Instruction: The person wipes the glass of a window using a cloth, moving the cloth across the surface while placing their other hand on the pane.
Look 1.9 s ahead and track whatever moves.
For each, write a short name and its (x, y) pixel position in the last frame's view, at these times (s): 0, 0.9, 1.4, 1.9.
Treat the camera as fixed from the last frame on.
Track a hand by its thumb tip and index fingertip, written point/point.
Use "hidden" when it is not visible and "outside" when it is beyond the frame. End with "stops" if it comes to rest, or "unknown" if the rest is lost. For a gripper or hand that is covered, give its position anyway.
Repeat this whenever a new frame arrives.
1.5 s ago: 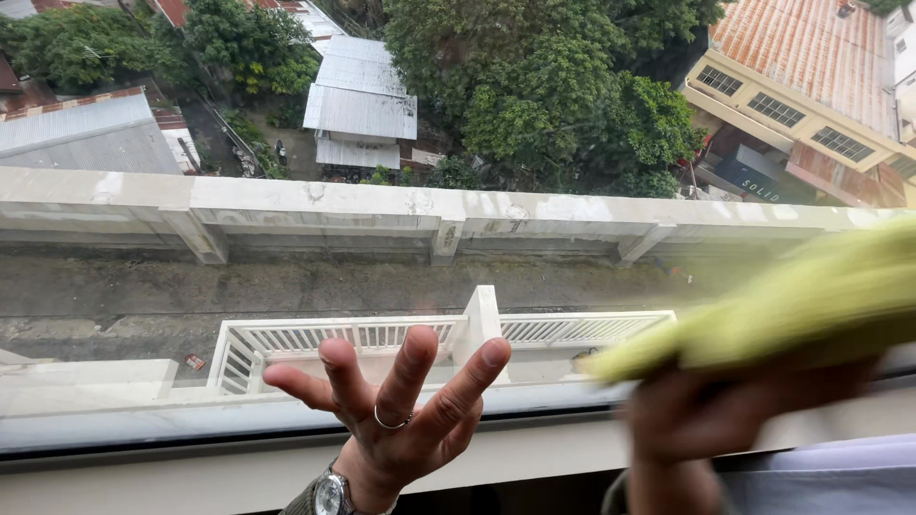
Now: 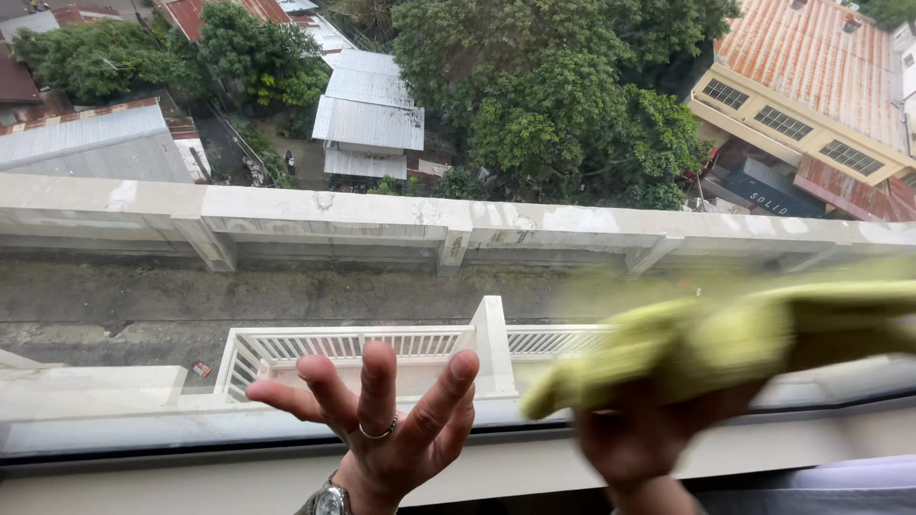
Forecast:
yellow-green cleaning cloth: (744, 338) (818, 378) (776, 369) (823, 357)
left hand: (458, 394)/(475, 369) (464, 411)/(478, 391) (467, 420)/(471, 390) (469, 414)/(480, 395)
right hand: (588, 405)/(658, 380) (783, 389)/(832, 367) (689, 390)/(707, 393) (820, 374)/(906, 361)

